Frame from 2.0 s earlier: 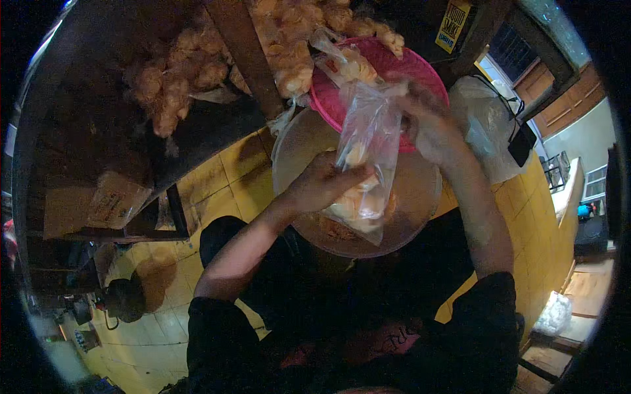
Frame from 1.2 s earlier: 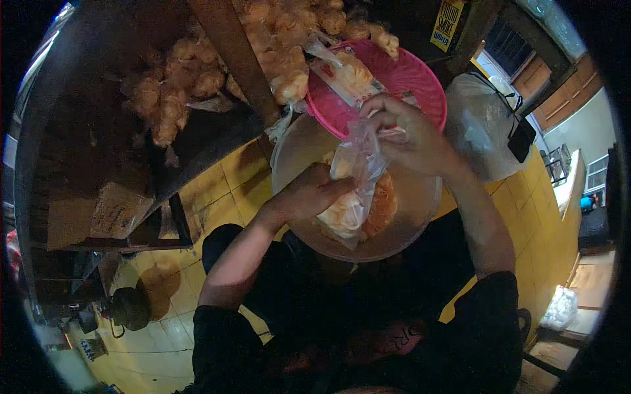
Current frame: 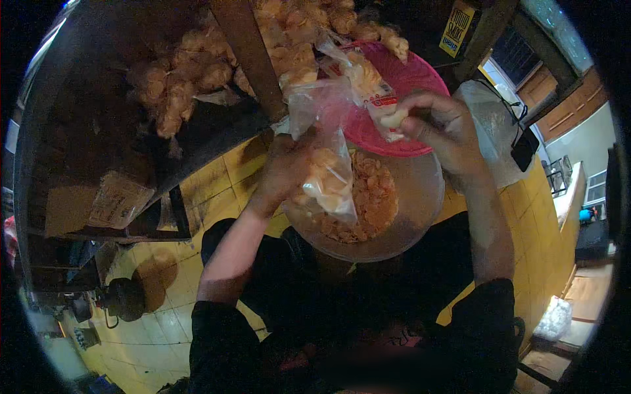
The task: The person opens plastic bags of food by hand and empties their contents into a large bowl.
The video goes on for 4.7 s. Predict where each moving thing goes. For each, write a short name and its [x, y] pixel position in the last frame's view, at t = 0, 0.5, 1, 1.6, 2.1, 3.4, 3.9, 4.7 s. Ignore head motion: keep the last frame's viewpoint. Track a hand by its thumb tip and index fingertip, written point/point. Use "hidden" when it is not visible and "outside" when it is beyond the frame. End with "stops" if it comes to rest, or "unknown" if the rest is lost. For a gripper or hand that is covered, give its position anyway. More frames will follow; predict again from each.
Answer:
clear plastic bag of crackers: [323, 167] [320, 159] [325, 161] [358, 202] [366, 195] [340, 121] [371, 191] [359, 199]
single pale cracker: [393, 119] [395, 290] hidden hidden hidden hidden hidden hidden
left hand: [323, 151]/[314, 136] [319, 136]/[320, 132] [323, 131]/[319, 126] [365, 197]/[368, 193] [372, 196]/[370, 182] [327, 141]/[341, 150] [356, 175]/[353, 174] [349, 174]/[353, 160]
right hand: [405, 126]/[399, 110] [436, 280]/[416, 285] [400, 243]/[402, 206] [372, 128]/[369, 119] [359, 137]/[348, 132] [388, 152]/[387, 141] [367, 163]/[369, 153] [364, 172]/[362, 147]

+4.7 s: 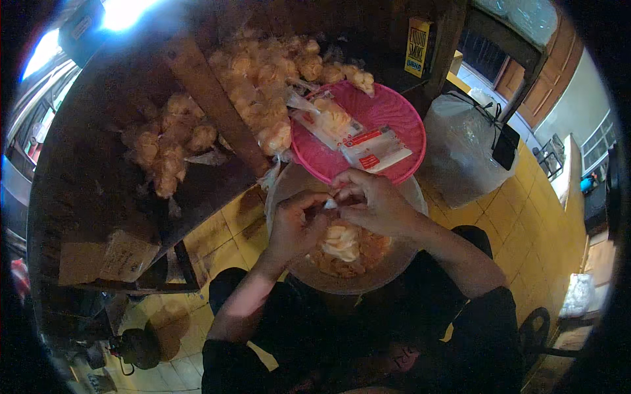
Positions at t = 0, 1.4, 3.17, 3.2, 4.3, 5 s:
clear plastic bag of crackers: [341, 237] [351, 218] hidden hidden hidden hidden
red-labelled pack of plastic bags: [376, 150] [376, 150] [369, 152] [366, 152] [385, 164] [382, 155]
left hand: [329, 216]/[330, 203] [347, 211]/[338, 200] [337, 167]/[343, 155] [340, 163]/[347, 151] [363, 181]/[375, 168] [373, 185]/[377, 178]
right hand: [341, 213]/[336, 190] [361, 208]/[360, 196] [374, 155]/[365, 142] [372, 160]/[361, 148] [395, 156]/[392, 145] [380, 187]/[384, 175]

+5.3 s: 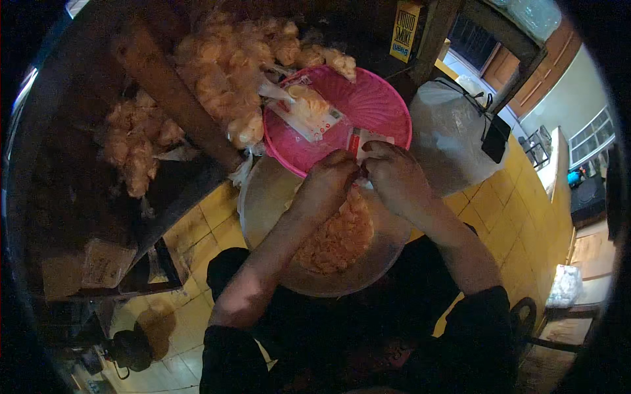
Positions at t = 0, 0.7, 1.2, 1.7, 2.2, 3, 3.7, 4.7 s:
clear plastic bag of crackers: hidden hidden hidden [388, 192] [341, 194] [329, 201] [225, 169] [247, 189]
red-labelled pack of plastic bags: [370, 146] [370, 145] [367, 156] [347, 134] [348, 149] stops
left hand: [354, 179]/[358, 171] [352, 174]/[352, 171] [351, 165]/[351, 157] [336, 146]/[342, 134] [274, 156]/[284, 160] [330, 195]/[330, 193] [254, 187]/[256, 183] [281, 188]/[290, 180]
right hand: [368, 178]/[370, 169] [371, 176]/[369, 166] [370, 173]/[367, 166] [393, 134]/[392, 140] [397, 200]/[383, 175] [318, 180]/[324, 163] [329, 246]/[316, 219] [344, 250]/[332, 240]

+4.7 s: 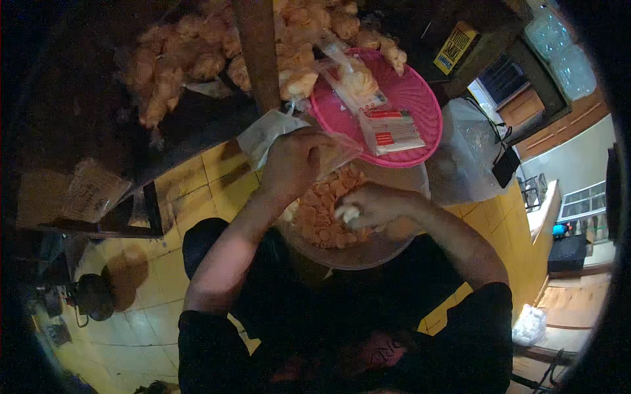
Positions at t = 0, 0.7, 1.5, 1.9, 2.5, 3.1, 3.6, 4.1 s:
clear plastic bag of crackers: [281, 140] [347, 183] [344, 195] [345, 195] [326, 181] [334, 177] [328, 168] [349, 187]
handful of pale crackers: [347, 213] [356, 170] hidden hidden hidden hidden hidden hidden
handful of orange crackers: hidden hidden hidden hidden hidden hidden [333, 221] [340, 167]
left hand: [318, 148]/[327, 143] [351, 180]/[351, 155] [344, 178]/[349, 161] [357, 213]/[356, 163] [308, 164]/[314, 159] [320, 148]/[322, 148] [307, 156]/[316, 147] [343, 182]/[345, 152]
right hand: [354, 227]/[342, 215] [350, 186]/[342, 166] [340, 195]/[338, 175] [343, 173]/[344, 168] [337, 189]/[341, 189] [315, 231]/[315, 228] [335, 230]/[331, 227] [356, 175]/[344, 161]

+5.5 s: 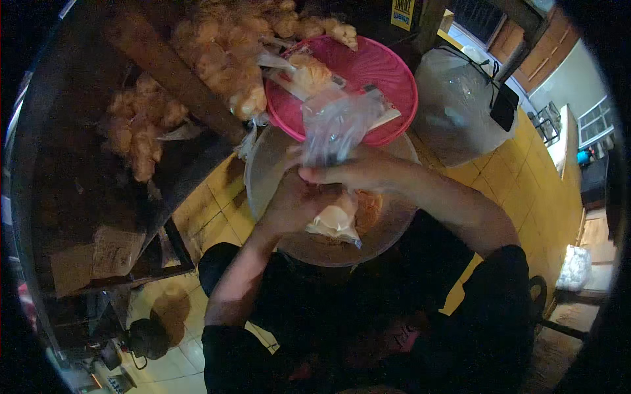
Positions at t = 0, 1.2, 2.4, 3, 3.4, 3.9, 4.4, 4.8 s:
clear plastic bag of crackers: [333, 202] [257, 135] [336, 185] [322, 164] [351, 179] [348, 179] [324, 195] [339, 193]
left hand: [342, 189]/[341, 182] [282, 137]/[295, 146] [322, 167]/[320, 152] [335, 167]/[324, 150] [333, 165]/[321, 147] [333, 170]/[323, 158] [318, 170]/[320, 150] [326, 181]/[325, 170]
right hand: [309, 152]/[303, 151] [358, 122]/[348, 120] [331, 162]/[324, 151] [335, 141]/[332, 135] [343, 149]/[340, 123] [335, 156]/[335, 121] [331, 172]/[328, 157] [324, 151]/[331, 159]

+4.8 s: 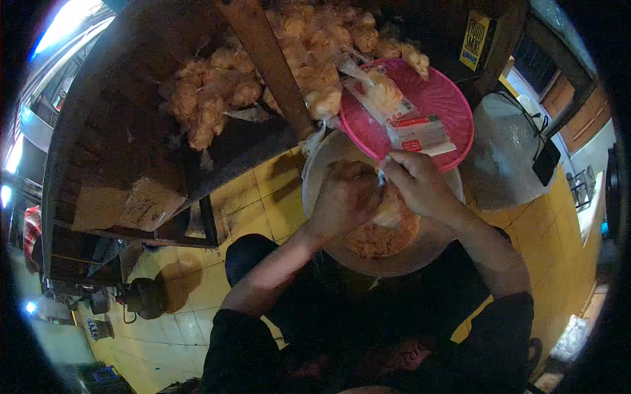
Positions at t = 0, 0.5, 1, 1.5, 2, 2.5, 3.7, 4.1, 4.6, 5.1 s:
clear plastic bag of crackers: [387, 207] [247, 156] hidden hidden hidden hidden hidden hidden hidden hidden
red-labelled pack of plastic bags: [420, 136] [429, 140] [422, 138] [416, 137] [432, 136] [433, 141] [436, 139] [437, 137] [438, 137] [437, 154]
left hand: [378, 192]/[379, 183] [234, 147]/[232, 145] [368, 145]/[377, 136] [398, 139]/[402, 131] [401, 159]/[405, 151] [415, 151]/[420, 139] [419, 167]/[424, 156] [418, 165]/[422, 156] [417, 164]/[420, 158] [422, 158]/[420, 151]
right hand: [384, 165]/[387, 174] [440, 126]/[446, 113] [432, 138]/[428, 127] [410, 159]/[408, 146] [426, 157]/[427, 148] [442, 144]/[435, 138] [441, 162]/[435, 154] [433, 166]/[432, 155] [428, 172]/[431, 158] [434, 156]/[435, 151]

